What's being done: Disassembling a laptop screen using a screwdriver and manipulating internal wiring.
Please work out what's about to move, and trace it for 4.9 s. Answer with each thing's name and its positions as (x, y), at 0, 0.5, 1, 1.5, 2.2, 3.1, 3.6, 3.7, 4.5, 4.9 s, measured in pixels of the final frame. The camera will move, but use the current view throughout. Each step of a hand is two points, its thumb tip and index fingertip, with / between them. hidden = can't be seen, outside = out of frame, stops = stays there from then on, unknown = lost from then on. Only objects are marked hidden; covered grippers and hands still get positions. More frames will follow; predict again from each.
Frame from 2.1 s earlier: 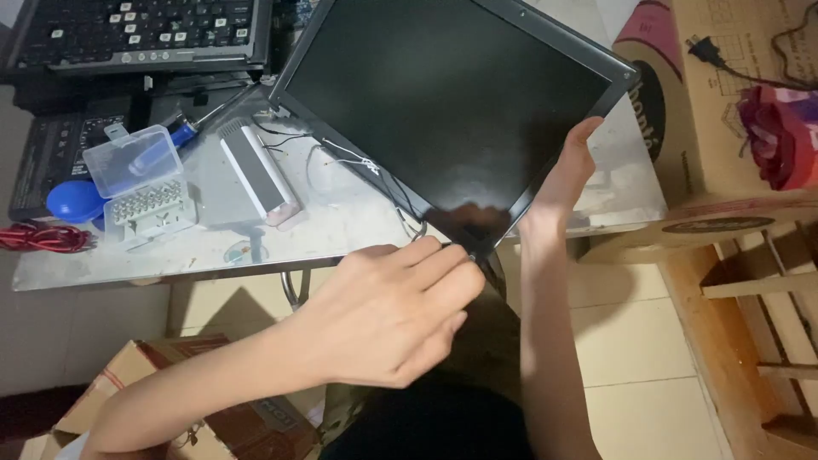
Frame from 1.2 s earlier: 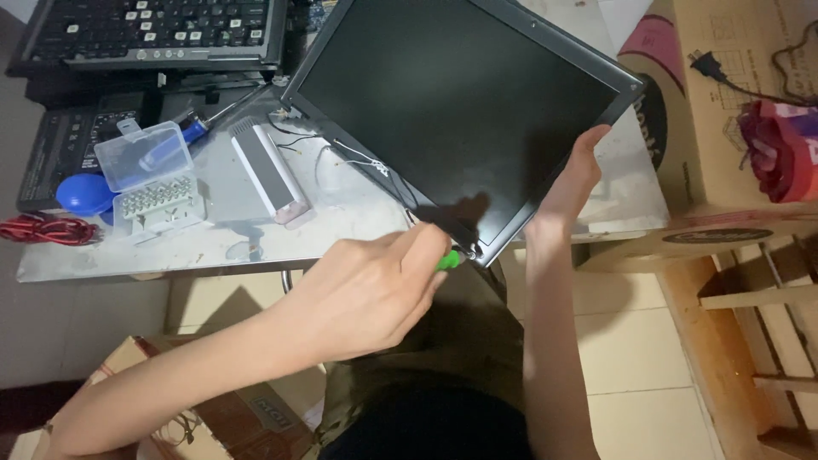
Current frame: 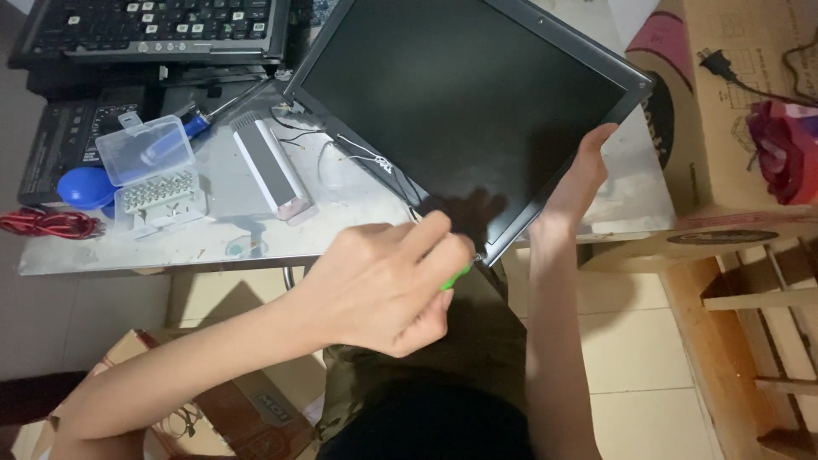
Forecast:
green-handled screwdriver: (455, 275) (443, 247) (445, 250) (445, 250) (442, 246) (460, 257) (468, 255) (475, 261) (347, 212) (194, 175)
left hand: (444, 286)/(443, 265) (471, 264)/(413, 246) (469, 278)/(421, 246) (465, 273)/(423, 240) (471, 257)/(405, 253) (440, 265)/(447, 256) (507, 271)/(452, 243) (480, 271)/(478, 237) (271, 179)/(298, 182) (129, 189)/(160, 188)
right hand: (609, 128)/(599, 131) (609, 130)/(601, 138) (609, 124)/(591, 131) (607, 125)/(596, 131) (607, 125)/(596, 131) (611, 124)/(583, 124) (613, 122)/(586, 125) (612, 122)/(589, 131) (609, 131)/(575, 140) (557, 111)/(572, 112)

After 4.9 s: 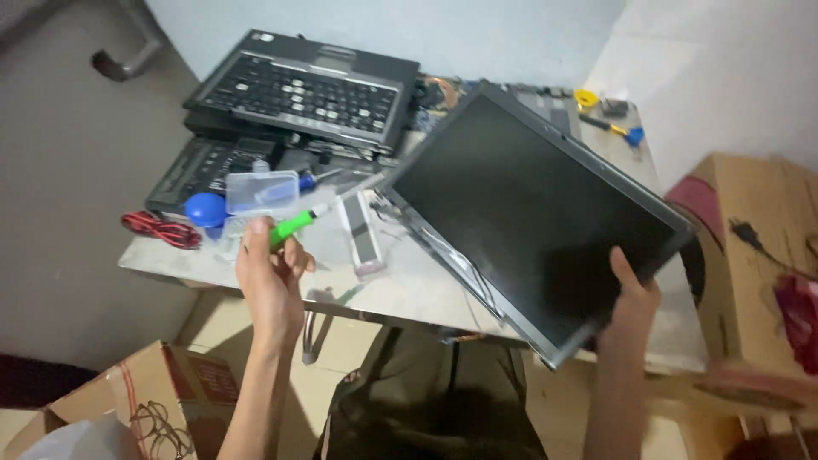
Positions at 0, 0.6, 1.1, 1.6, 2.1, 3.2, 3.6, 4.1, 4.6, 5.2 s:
black Dell laptop screen: (529, 213) (538, 228) stops
green-handled screwdriver: (304, 220) (364, 211) (325, 207) (337, 203) (368, 181) (355, 177) (351, 177) (361, 175) stops
left hand: (256, 219)/(276, 223) (323, 217)/(340, 221) (309, 200)/(309, 201) (327, 195)/(323, 200) (365, 169)/(358, 174) (346, 144)/(332, 154) (334, 161)/(355, 153) (364, 159)/(362, 147) (377, 161)/(355, 158) (372, 141)/(326, 167)
right hand: (606, 241)/(616, 243) (621, 254)/(634, 250) (623, 255)/(629, 252) (623, 256)/(635, 258) (623, 254)/(627, 255) stops

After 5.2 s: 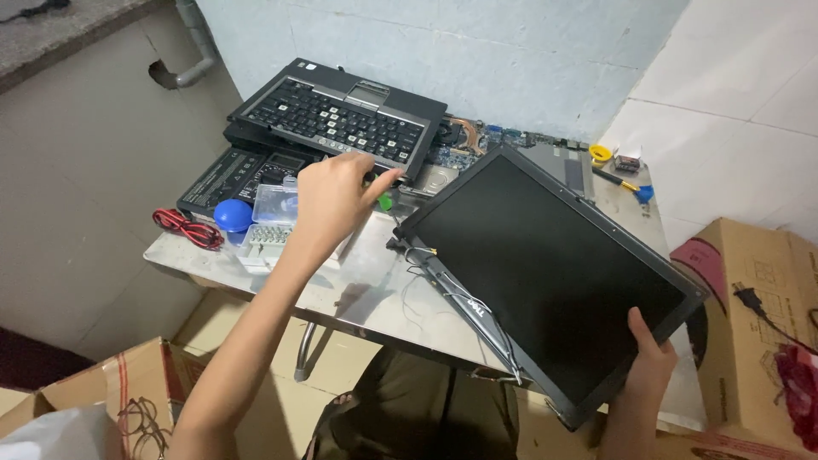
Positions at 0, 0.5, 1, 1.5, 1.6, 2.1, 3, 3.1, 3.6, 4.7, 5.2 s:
green-handled screwdriver: (386, 202) (387, 200) (387, 201) (389, 195) (398, 197) (389, 198) (387, 217) (388, 219) (396, 202) (411, 188) (403, 182)
left hand: (401, 172)/(355, 190) (386, 184)/(387, 182) (378, 173)/(399, 173) (400, 169)/(382, 169) (406, 174)/(408, 165) (378, 178)/(387, 164) (387, 194)/(384, 187) (385, 194)/(383, 192) (404, 187)/(408, 198) (424, 153)/(402, 168) (424, 152)/(396, 161)
right hand: (630, 306)/(633, 306) (630, 306)/(631, 308) (631, 308)/(634, 309) (629, 305)/(632, 307) (630, 306)/(630, 308) (628, 306)/(630, 308) (629, 310)/(627, 311) (630, 311)/(629, 309) (629, 305)/(625, 306) (626, 294)/(615, 294) (634, 298)/(635, 288)

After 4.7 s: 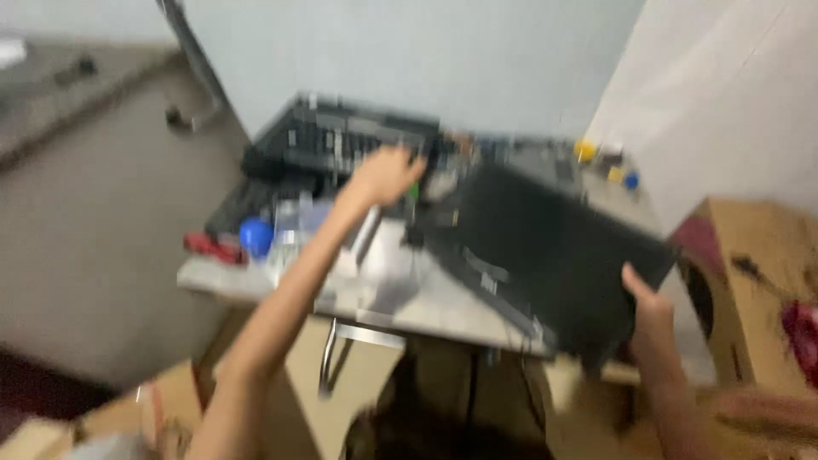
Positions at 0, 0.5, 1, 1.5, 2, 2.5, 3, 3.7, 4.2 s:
black Dell laptop screen: (543, 258) (544, 254) (541, 254) (543, 252) (549, 249) (550, 253) (550, 251) (546, 304) (536, 274)
green-handled screwdriver: (413, 193) (406, 186) (414, 187) (411, 198) (399, 199) (420, 129) (456, 113) (409, 197) (500, 220)
left hand: (422, 160)/(403, 176) (422, 157)/(398, 168) (426, 168)/(407, 158) (422, 176)/(413, 178) (407, 188)/(403, 192) (406, 117)/(405, 123) (449, 99)/(447, 107) (384, 187)/(394, 190) (514, 224)/(506, 204)
right hand: (624, 268)/(614, 271) (631, 269)/(632, 263) (626, 261)/(632, 277) (633, 268)/(633, 279) (634, 276)/(635, 272) (635, 301)/(638, 283) (636, 301)/(640, 285) (606, 251)/(613, 262) (501, 249)/(500, 211)

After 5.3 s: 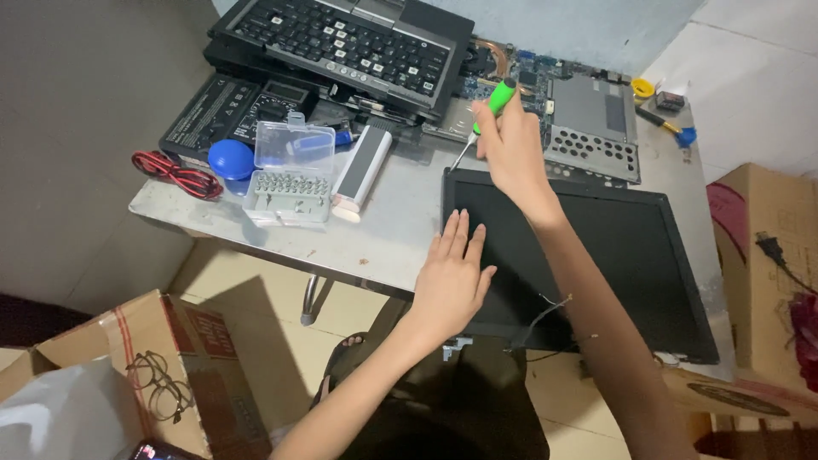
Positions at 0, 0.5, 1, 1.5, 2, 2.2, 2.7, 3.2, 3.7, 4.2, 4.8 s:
green-handled screwdriver: (483, 119) (480, 120) (504, 124) (480, 116) (479, 117) (474, 115) (486, 114) (461, 113) (467, 111) (516, 111) (557, 128)
left hand: (492, 267)/(481, 230) (484, 259)/(475, 232) (468, 250)/(473, 234) (473, 83)/(488, 38) (513, 85)/(494, 83) (501, 87)/(472, 86) (480, 95)/(512, 80) (483, 98)/(452, 84) (486, 85)/(484, 69) (521, 83)/(535, 70) (566, 101)/(584, 90)
right hand: (481, 102)/(481, 108) (470, 105)/(482, 122) (503, 108)/(501, 126) (472, 111)/(474, 106) (475, 110)/(481, 115) (471, 110)/(480, 109) (486, 113)/(484, 115) (449, 129)/(447, 121) (458, 109)/(445, 93) (506, 124)/(496, 106) (544, 136)/(533, 124)

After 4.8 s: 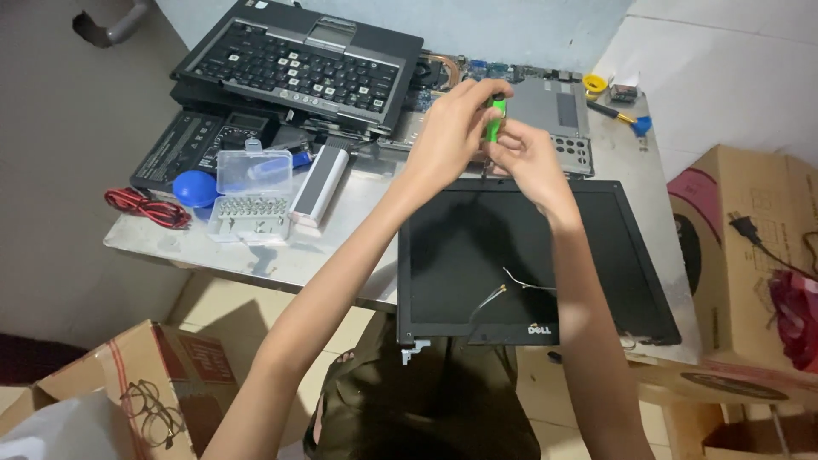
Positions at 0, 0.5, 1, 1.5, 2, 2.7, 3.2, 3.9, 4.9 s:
green-handled screwdriver: (492, 132) (496, 130) (499, 128) (497, 123) (500, 121) (496, 129) (544, 111) (563, 129) (575, 130)
left hand: (494, 106)/(509, 94) (498, 106)/(515, 96) (518, 106)/(496, 93) (529, 111)/(506, 105) (528, 111)/(504, 104) (510, 113)/(516, 99) (564, 106)/(552, 79) (578, 122)/(570, 101) (586, 112)/(606, 104)
right hand: (480, 141)/(473, 130) (485, 136)/(476, 124) (488, 136)/(495, 119) (487, 138)/(485, 125) (480, 135)/(486, 120) (495, 138)/(482, 129) (507, 129)/(518, 114) (540, 142)/(542, 133) (566, 144)/(558, 127)

